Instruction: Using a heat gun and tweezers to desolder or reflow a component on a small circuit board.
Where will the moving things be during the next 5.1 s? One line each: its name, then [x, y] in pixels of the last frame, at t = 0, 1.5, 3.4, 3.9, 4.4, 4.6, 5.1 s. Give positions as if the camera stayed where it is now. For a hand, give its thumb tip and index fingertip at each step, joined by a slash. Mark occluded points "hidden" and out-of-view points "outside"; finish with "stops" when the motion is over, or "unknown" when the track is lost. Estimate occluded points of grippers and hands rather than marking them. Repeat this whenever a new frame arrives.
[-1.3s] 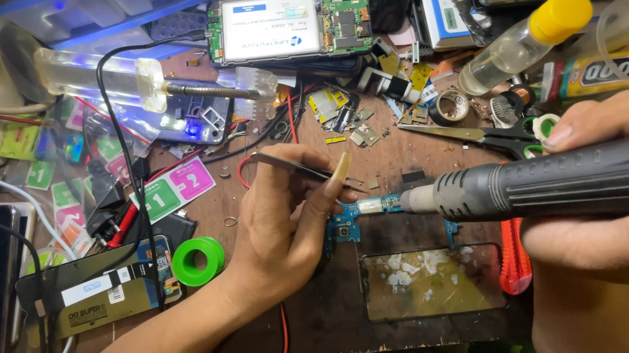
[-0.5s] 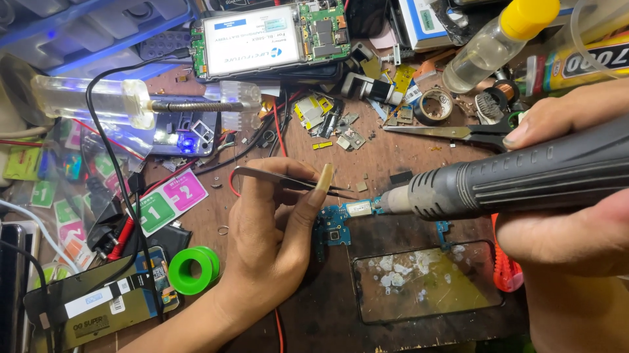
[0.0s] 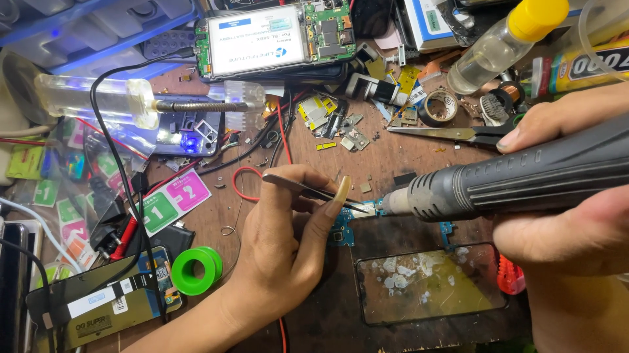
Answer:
black and grey heat gun: [516, 179] [493, 196] hidden hidden [498, 189] stops
black metal tweezers: [314, 192] [300, 182] [312, 188] [312, 191] [307, 185] [306, 184] [296, 178]
left hand: [335, 203]/[321, 185] [322, 193]/[306, 179] [333, 200]/[321, 187] [331, 201]/[320, 191] [331, 193]/[311, 186] [329, 193]/[312, 185] [323, 187]/[303, 175]
right hand: [508, 174]/[597, 171] [601, 209]/[498, 170] unknown

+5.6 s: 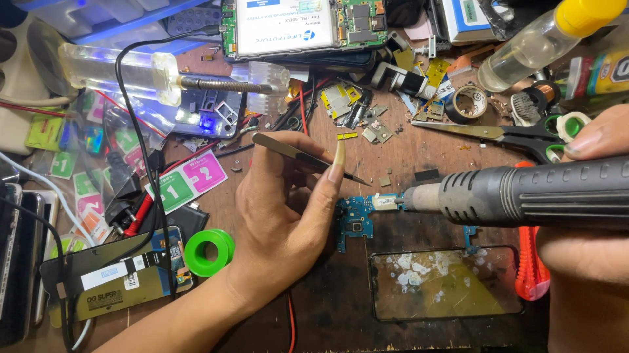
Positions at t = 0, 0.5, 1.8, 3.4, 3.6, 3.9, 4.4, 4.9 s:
black and grey heat gun: [523, 195] [517, 199] [538, 190] [518, 202] [525, 196] [518, 203] [519, 200] [522, 196]
black metal tweezers: [311, 161] [323, 172] [315, 193] [321, 189] stops
left hand: [339, 167]/[317, 154] [347, 184]/[334, 169] [337, 206]/[323, 184] [343, 202]/[326, 184] stops

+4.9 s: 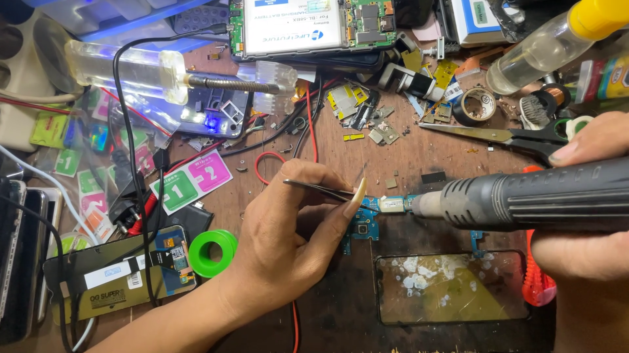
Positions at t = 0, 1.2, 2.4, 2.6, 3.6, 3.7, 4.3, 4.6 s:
black and grey heat gun: [533, 201] [523, 203] [513, 202] [517, 207] [521, 198] [520, 199] [522, 204] [523, 195]
right hand: [533, 215]/[544, 220] [555, 166]/[571, 176] [617, 229]/[540, 173] [625, 237]/[547, 179] outside/[556, 168] outside/[553, 170] [610, 201]/[563, 171] [619, 189]/[563, 161]

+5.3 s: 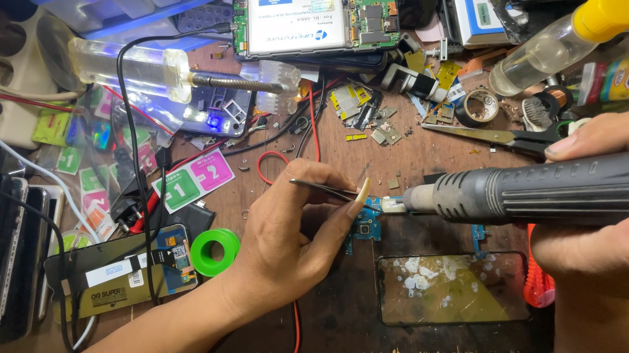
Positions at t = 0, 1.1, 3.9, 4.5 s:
black and grey heat gun: [529, 195] [524, 198] [526, 201] [523, 207]
black metal tweezers: [334, 193] [335, 193] [345, 205] [341, 206]
left hand: [356, 203]/[343, 185] [355, 203]/[342, 185] [357, 213]/[353, 195] [359, 214]/[351, 194]
right hand: [623, 195]/[570, 166] outside/[561, 169] [546, 244]/[557, 169] [608, 210]/[563, 175]

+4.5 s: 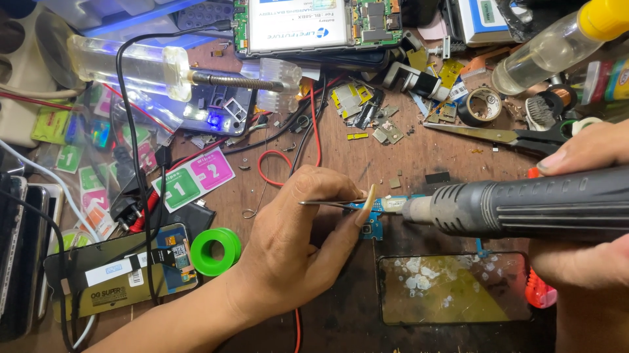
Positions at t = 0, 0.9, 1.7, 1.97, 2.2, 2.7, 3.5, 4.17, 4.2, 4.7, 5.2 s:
black and grey heat gun: [526, 207] [540, 204] [550, 200] [554, 192] [552, 200] [544, 202] [542, 191] [542, 133] [537, 135] [528, 151] [530, 154]
black metal tweezers: [342, 205] [341, 200] [342, 201] [341, 201] [341, 201] [341, 201] [340, 198] [330, 193] stops
left hand: [361, 213]/[352, 193] [356, 208]/[346, 191] [359, 208]/[348, 191] [359, 207]/[349, 190] [359, 207]/[349, 191] [359, 208]/[349, 191] [358, 208]/[347, 192] [352, 206]/[336, 192] stops
right hand: [613, 210]/[567, 174] outside/[564, 171] outside/[557, 168] outside/[568, 163] outside/[557, 175] outside/[543, 168] outside/[572, 161] [591, 119]/[530, 123] [580, 124]/[515, 128] [590, 167]/[568, 165] [623, 164]/[527, 140]

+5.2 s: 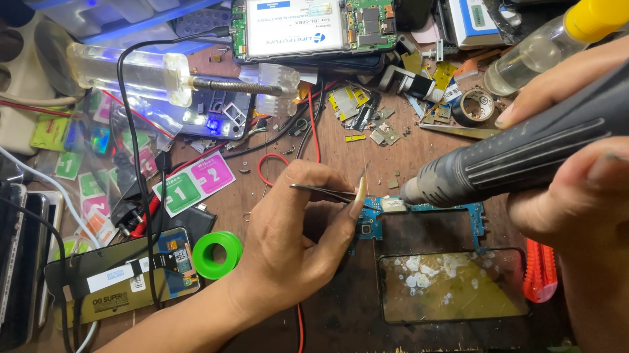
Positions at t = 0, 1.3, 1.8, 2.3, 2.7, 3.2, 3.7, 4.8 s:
black and grey heat gun: [523, 152] hidden hidden [527, 162] [528, 160] [548, 156] [540, 159] [539, 157]

